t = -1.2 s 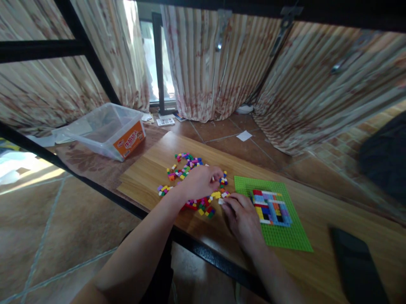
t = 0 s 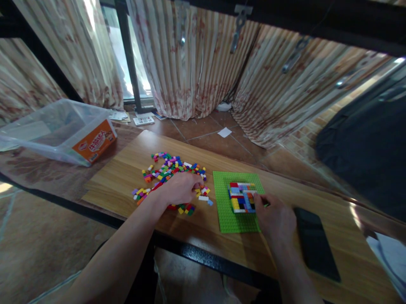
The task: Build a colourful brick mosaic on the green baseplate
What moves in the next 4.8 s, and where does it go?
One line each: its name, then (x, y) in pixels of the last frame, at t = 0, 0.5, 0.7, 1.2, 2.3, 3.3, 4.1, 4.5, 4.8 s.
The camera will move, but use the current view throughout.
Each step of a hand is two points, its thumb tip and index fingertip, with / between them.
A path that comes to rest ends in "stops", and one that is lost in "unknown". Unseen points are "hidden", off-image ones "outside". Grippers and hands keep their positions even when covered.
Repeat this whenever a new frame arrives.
left hand: (194, 192)/(200, 192) (194, 191)/(201, 192) (195, 190)/(200, 193) (196, 188)/(203, 189) (213, 185)/(219, 179) (196, 187)/(205, 182) (148, 174)/(150, 174) (146, 182)/(147, 182) (151, 179)/(150, 179)
right hand: (257, 194)/(257, 201) (257, 194)/(257, 200) (257, 195)/(257, 201) (260, 193)/(260, 200) (265, 190)/(260, 193) (204, 202)/(200, 195) (211, 203)/(208, 199) (208, 202)/(205, 200) (209, 202)/(204, 200)

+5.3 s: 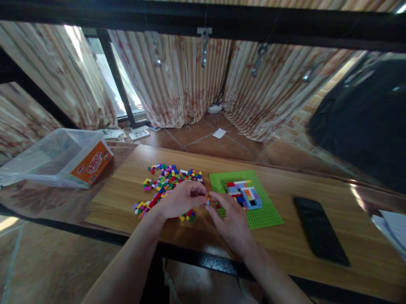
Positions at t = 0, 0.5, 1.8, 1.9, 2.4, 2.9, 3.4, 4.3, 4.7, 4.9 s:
small orange brick: (208, 197) (226, 197) (239, 190) (240, 190) (240, 190) (239, 190) (240, 189) (245, 191) (247, 192) (248, 192)
left hand: (210, 200)/(208, 200) (227, 198)/(226, 198) (216, 194)/(218, 195) (215, 195)/(217, 195) (218, 195)/(221, 195) (233, 210)/(236, 191) (231, 207)/(235, 190) (230, 207)/(234, 189) (230, 204)/(234, 188) (232, 198)/(235, 185)
right hand: (209, 206)/(207, 195) (227, 199)/(224, 197) (242, 191)/(237, 193) (243, 191)/(237, 192) (241, 191)/(236, 192) (242, 191)/(237, 191) (241, 190)/(236, 189) (240, 192)/(236, 191) (243, 191)/(238, 186) (260, 183)/(254, 180)

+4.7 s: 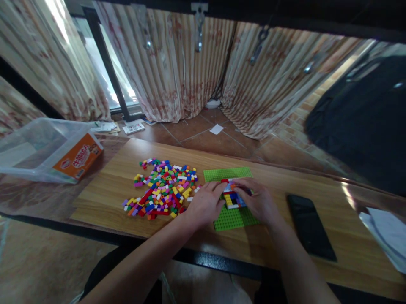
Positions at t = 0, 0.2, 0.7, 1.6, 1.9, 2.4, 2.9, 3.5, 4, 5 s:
green baseplate with brick mosaic: (233, 197) (233, 197) (233, 197) (233, 197) (233, 197) (235, 194) (235, 194) (241, 207) stops
left hand: (224, 201)/(228, 185) (225, 195)/(229, 182) (234, 188)/(234, 186) (234, 186)/(231, 185) (229, 185)/(229, 178) (230, 181)/(227, 179) (231, 183)/(228, 181) (235, 187)/(236, 183) (239, 214)/(240, 194) (236, 212)/(240, 199)
right hand: (237, 188)/(232, 183) (255, 181)/(249, 177) (254, 186)/(250, 180) (255, 190)/(249, 185) (253, 190)/(247, 185) (250, 192)/(244, 187) (248, 193)/(242, 185) (258, 193)/(255, 187) (257, 190)/(253, 186) (253, 187)/(246, 185)

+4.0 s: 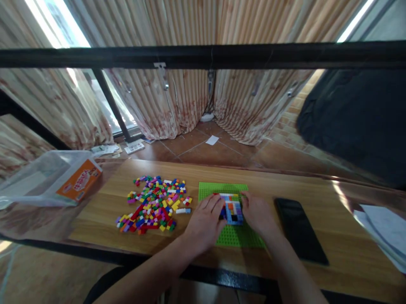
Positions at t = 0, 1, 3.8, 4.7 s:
green baseplate with brick mosaic: (228, 213) (226, 215) (211, 220) (211, 220)
right hand: (243, 199)/(241, 195) (238, 196)/(234, 195) (236, 200)/(235, 201) (232, 199)/(235, 200)

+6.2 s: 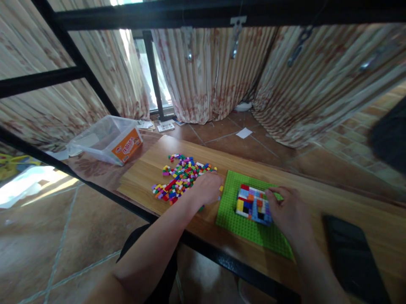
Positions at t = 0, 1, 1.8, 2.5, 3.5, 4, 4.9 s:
small yellow brick: (221, 188) (242, 190) (229, 194) (211, 200) stops
left hand: (217, 189)/(219, 190) (241, 193)/(242, 192) (221, 192)/(222, 191) (189, 184)/(195, 185) (183, 164)/(185, 166) (220, 189)/(220, 186) (195, 181)/(200, 184)
right hand: (268, 191)/(269, 191) (244, 192)/(240, 189) (229, 197)/(226, 196) (215, 202)/(212, 201) (217, 203)/(211, 202) (221, 192)/(220, 188) (225, 196)/(222, 193)

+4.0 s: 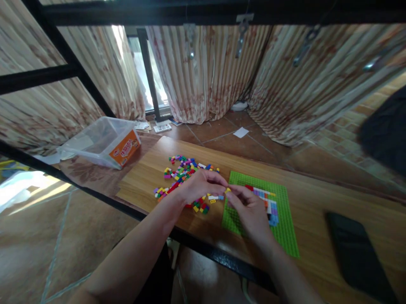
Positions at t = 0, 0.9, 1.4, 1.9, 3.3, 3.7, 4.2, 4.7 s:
small yellow brick: (228, 190) (229, 196) (218, 201) (218, 201) hidden hidden hidden hidden
small yellow brick: hidden hidden hidden hidden hidden (243, 196) (255, 207) (257, 203)
left hand: (227, 191)/(226, 188) (198, 183)/(204, 186) (204, 191)/(215, 191) (206, 189)/(211, 191) (209, 190)/(211, 189) (242, 197)/(247, 200) (255, 211)/(257, 210) (253, 207)/(260, 202)
right hand: (227, 194)/(225, 190) (231, 198)/(227, 194) (222, 205)/(216, 198) (221, 205)/(215, 201) (223, 204)/(216, 204) (283, 190)/(277, 187) (292, 194)/(284, 189) (289, 194)/(283, 191)

